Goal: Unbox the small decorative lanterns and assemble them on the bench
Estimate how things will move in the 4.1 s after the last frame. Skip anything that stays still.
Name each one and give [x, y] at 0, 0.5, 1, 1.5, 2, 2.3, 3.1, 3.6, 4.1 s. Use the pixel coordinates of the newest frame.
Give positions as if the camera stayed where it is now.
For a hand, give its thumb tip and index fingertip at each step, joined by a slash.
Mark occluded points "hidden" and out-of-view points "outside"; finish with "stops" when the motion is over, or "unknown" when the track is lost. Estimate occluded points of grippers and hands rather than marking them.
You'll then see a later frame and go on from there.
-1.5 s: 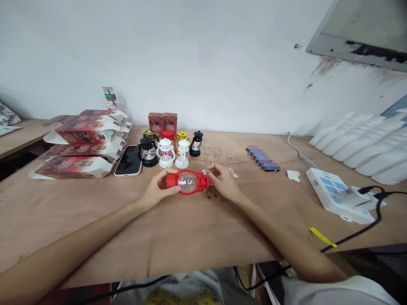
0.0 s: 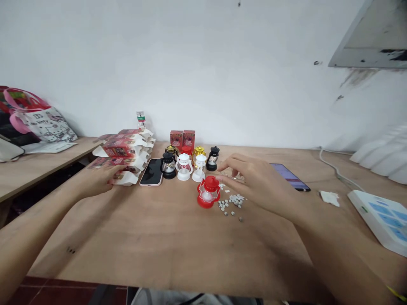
red and white cardboard box: [111, 177] [193, 117] [215, 123] [215, 121] [217, 120] [212, 140] [208, 138] [210, 142] [216, 144]
left hand: [125, 181]/[127, 168] [197, 146]/[190, 109] [223, 146]/[213, 126] [210, 139]/[206, 121] [211, 139]/[218, 127] [223, 156]/[216, 141] [214, 146]/[216, 134] [218, 150]/[219, 137] [213, 154]/[217, 131]
right hand: [220, 177]/[218, 177] [220, 137]/[223, 111] [227, 133]/[228, 122] [226, 140]/[218, 129] [240, 133]/[224, 135] [236, 138]/[219, 146] [226, 136]/[222, 136] [219, 141]/[223, 137] [215, 138]/[208, 127]

